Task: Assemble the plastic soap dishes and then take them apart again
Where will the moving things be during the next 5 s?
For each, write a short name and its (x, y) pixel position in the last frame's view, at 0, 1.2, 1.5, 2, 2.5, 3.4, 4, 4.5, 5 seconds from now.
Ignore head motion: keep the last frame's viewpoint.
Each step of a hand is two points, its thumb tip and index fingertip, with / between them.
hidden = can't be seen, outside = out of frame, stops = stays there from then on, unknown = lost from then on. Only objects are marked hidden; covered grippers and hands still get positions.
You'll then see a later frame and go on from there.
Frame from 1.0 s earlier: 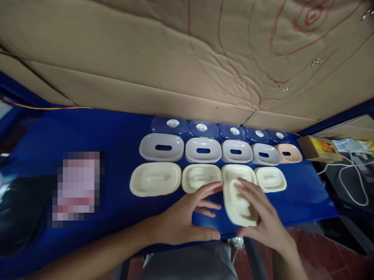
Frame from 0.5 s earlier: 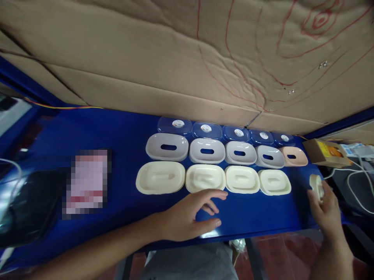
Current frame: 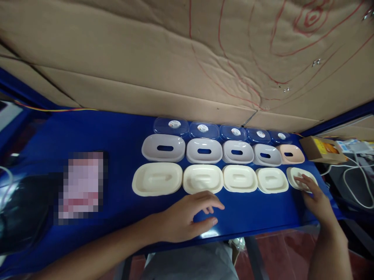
gray slotted soap tray: (164, 148) (164, 148) (164, 148) (164, 148) (165, 149) (163, 145) (154, 177) (159, 179) (160, 179)
left hand: (215, 222)/(225, 212) (207, 204)/(212, 202) (202, 194)/(213, 193) (173, 167)/(174, 148) (164, 162)/(163, 144) (161, 156)/(164, 146) (155, 194)/(157, 179) (160, 196)/(161, 179) (172, 189)/(166, 166)

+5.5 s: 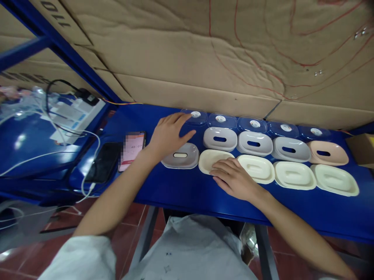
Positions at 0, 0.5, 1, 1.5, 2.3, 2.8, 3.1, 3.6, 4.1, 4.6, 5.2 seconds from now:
gray slotted soap tray: (180, 156) (180, 156) (180, 156) (181, 156) (181, 156) (183, 134) (183, 124) (185, 116) stops
gray slotted soap tray: (220, 139) (220, 139) (220, 139) (220, 139) (220, 139) (220, 139) (220, 139) (220, 139) (220, 139) (209, 136) (201, 135)
clear lid with sticker: (193, 117) (187, 122) (181, 123) (182, 150) (181, 153) (183, 131) (183, 120) (185, 113) stops
left hand: (193, 131)/(192, 116) (192, 132)/(189, 116) (187, 134)/(187, 116) (185, 161)/(187, 137) (185, 165)/(185, 143) (188, 142)/(186, 122) (189, 130)/(184, 112) (192, 121)/(187, 106) (213, 147)/(216, 127) (205, 148)/(207, 143) (199, 147)/(200, 133)
right hand: (215, 178)/(210, 175) (215, 179)/(211, 175) (215, 178)/(210, 175) (215, 179)/(210, 174) (216, 179)/(210, 173) (215, 179)/(208, 173) (215, 179)/(209, 173) (215, 180)/(208, 173) (215, 180)/(208, 172) (214, 181)/(206, 172) (219, 173)/(213, 167)

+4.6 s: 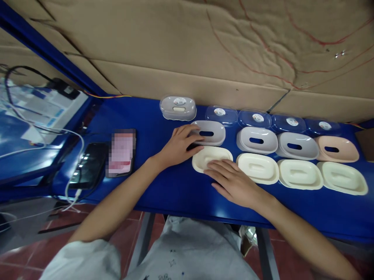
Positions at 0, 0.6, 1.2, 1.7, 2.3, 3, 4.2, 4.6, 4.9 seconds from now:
gray slotted soap tray: (207, 133) (198, 132) (199, 132) (208, 156) (207, 157) (201, 163) (208, 151) (210, 120) (211, 115)
clear lid with sticker: (221, 115) (221, 115) (221, 115) (221, 115) (221, 115) (224, 132) (208, 148) (211, 117) (212, 112)
left hand: (202, 147)/(205, 140) (196, 145)/(196, 130) (195, 145)/(194, 124) (201, 173)/(208, 142) (197, 171)/(208, 144) (189, 178)/(203, 144) (198, 163)/(202, 127) (196, 153)/(205, 135) (198, 153)/(206, 142)
right hand: (213, 183)/(204, 173) (218, 174)/(211, 169) (220, 171)/(214, 169) (225, 165)/(222, 152) (223, 151)/(217, 139) (218, 145)/(221, 126) (214, 163)/(203, 149) (216, 131)/(207, 115) (219, 125)/(208, 112)

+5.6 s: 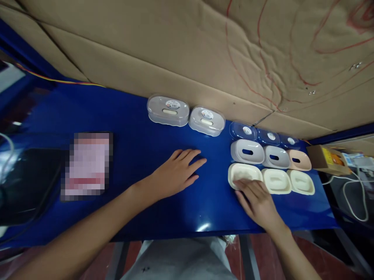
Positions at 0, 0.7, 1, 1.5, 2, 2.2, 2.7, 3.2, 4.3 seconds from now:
cream soap dish base: (245, 176) (202, 175) (202, 179) (209, 172) hidden hidden hidden hidden hidden
gray slotted soap tray: (248, 152) (246, 152) (232, 159) (210, 170) (207, 171) (208, 171) (208, 171) (208, 171) (211, 176)
clear lid with sticker: (244, 131) (244, 131) (244, 131) (244, 131) (244, 131) (244, 131) (240, 136) (240, 151) (212, 173)
left hand: (196, 172)/(204, 161) (192, 186)/(211, 161) (186, 185)/(207, 158) (199, 185)/(210, 146) (198, 186)/(210, 155) (197, 186)/(210, 155) (195, 184)/(208, 155) (196, 186)/(208, 150) (201, 191)/(214, 154)
right hand: (243, 189)/(236, 180) (241, 158)/(245, 143) (231, 173)/(232, 151) (209, 187)/(209, 163) (207, 189)/(205, 166) (222, 169)/(223, 147) (231, 156)/(241, 137) (231, 164)/(239, 143) (210, 193)/(205, 170)

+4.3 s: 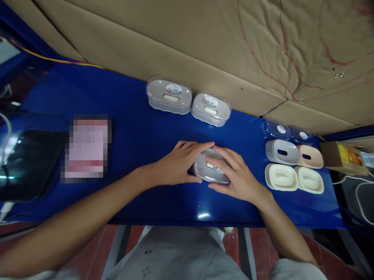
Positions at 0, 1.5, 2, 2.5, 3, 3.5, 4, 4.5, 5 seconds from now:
cream soap dish base: (282, 177) (282, 177) (282, 177) (282, 177) (279, 176) (231, 157) (230, 157) (225, 159) (225, 164)
gray slotted soap tray: (212, 166) (246, 125) (243, 124) (241, 120) stops
gray slotted soap tray: (283, 152) (283, 152) (283, 152) (283, 152) (283, 152) (281, 152) (263, 144) (255, 147) (226, 162)
clear lid with sticker: (213, 164) (247, 123) (245, 121) (242, 117) stops
left hand: (200, 181)/(215, 144) (199, 166)/(213, 150) (199, 167)/(211, 152) (200, 166)/(210, 153) (200, 170)/(212, 157) (205, 179)/(215, 165) (202, 180)/(217, 165) (202, 176)/(212, 164) (204, 170)/(215, 146)
right hand: (209, 183)/(205, 161) (250, 136)/(257, 123) (251, 137)/(251, 126) (252, 138)/(250, 122) (264, 188)/(267, 177) (280, 152)/(277, 143) (263, 153)/(256, 141) (251, 160)/(257, 139) (228, 179)/(226, 154)

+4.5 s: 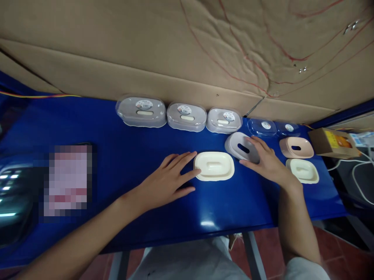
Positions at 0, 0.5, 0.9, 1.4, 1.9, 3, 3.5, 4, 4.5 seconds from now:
gray slotted soap tray: (243, 148) (213, 169) (208, 174) (207, 172) (204, 171) (204, 172) (206, 173) stops
clear lid with sticker: (262, 127) (262, 127) (262, 127) (262, 127) (262, 127) (256, 143) (206, 172) stops
left hand: (193, 187)/(201, 173) (194, 181)/(199, 155) (196, 189)/(202, 158) (194, 187)/(202, 159) (192, 186)/(198, 157) (189, 186)/(198, 156) (192, 188)/(196, 152) (193, 189)/(197, 156) (193, 188)/(197, 157)
right hand: (240, 161)/(243, 139) (218, 186)/(211, 161) (213, 192)/(206, 162) (214, 190)/(209, 159) (210, 189)/(206, 161) (254, 156)/(259, 137) (217, 190)/(206, 169) stops

